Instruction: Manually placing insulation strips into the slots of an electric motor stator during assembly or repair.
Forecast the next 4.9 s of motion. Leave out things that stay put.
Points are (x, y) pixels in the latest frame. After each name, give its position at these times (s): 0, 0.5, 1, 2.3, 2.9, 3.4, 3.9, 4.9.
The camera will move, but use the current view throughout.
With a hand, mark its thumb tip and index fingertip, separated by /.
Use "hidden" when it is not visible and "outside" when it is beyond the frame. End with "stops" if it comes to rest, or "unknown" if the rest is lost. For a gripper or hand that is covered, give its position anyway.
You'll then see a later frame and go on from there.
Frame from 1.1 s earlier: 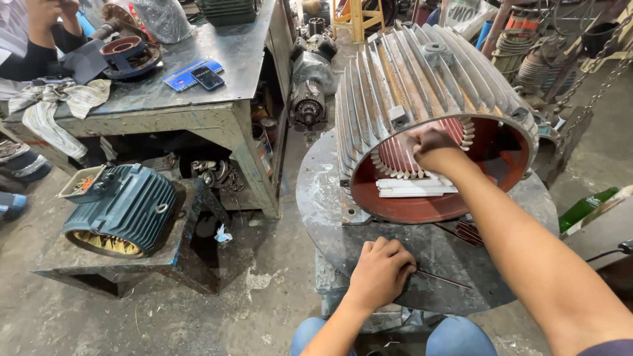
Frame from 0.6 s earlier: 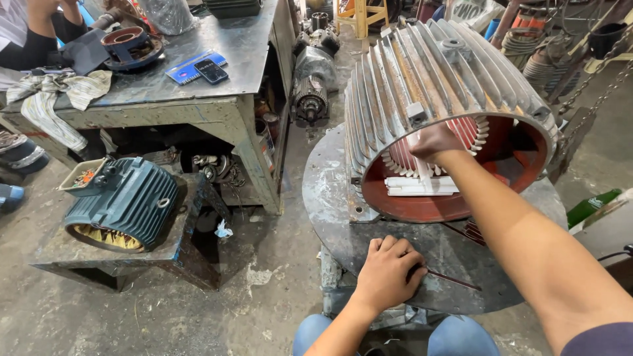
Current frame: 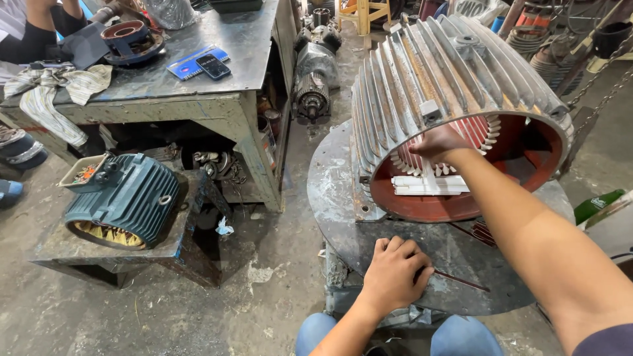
bundle of dark red wedge sticks: (483, 233) (483, 233) (483, 233) (498, 242) (469, 246) (452, 205) (444, 220) (475, 236)
single dark red wedge stick: (459, 280) (459, 280) (459, 280) (453, 256) (447, 259) (455, 261) hidden hidden
left hand: (432, 268)/(425, 268) (431, 267)/(424, 267) (431, 267)/(424, 267) (421, 252)/(419, 256) (421, 252)/(415, 254) (439, 261)/(431, 259) (430, 265)/(430, 264) (477, 262)/(464, 234)
right hand: (405, 148)/(428, 156) (403, 148)/(434, 157) (417, 132)/(437, 142) (497, 263)/(506, 230) (481, 260)/(475, 237) (460, 220)/(460, 193) (454, 237)/(450, 210) (461, 250)/(473, 213)

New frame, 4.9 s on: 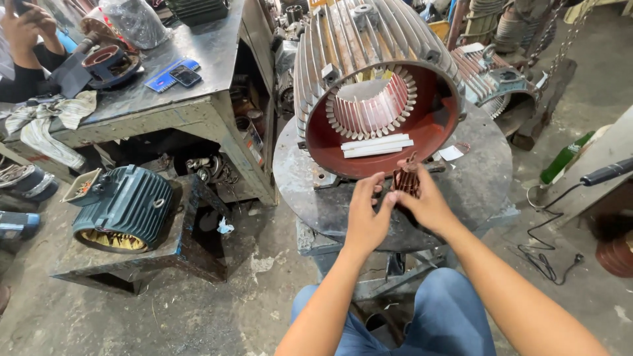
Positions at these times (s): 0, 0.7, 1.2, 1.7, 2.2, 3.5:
bundle of dark red wedge sticks: (407, 180) (399, 182) (394, 181) (396, 188) (398, 191) (391, 194)
left hand: (392, 195)/(382, 174) (395, 184)/(396, 164) (411, 188)/(395, 176) (408, 198)/(394, 181) (396, 190)/(393, 184) (399, 201)/(387, 190)
right hand: (394, 194)/(402, 160) (387, 192)/(386, 178) (387, 209)/(383, 183) (411, 200)/(419, 181) (415, 198)/(419, 181) (421, 198)/(424, 187)

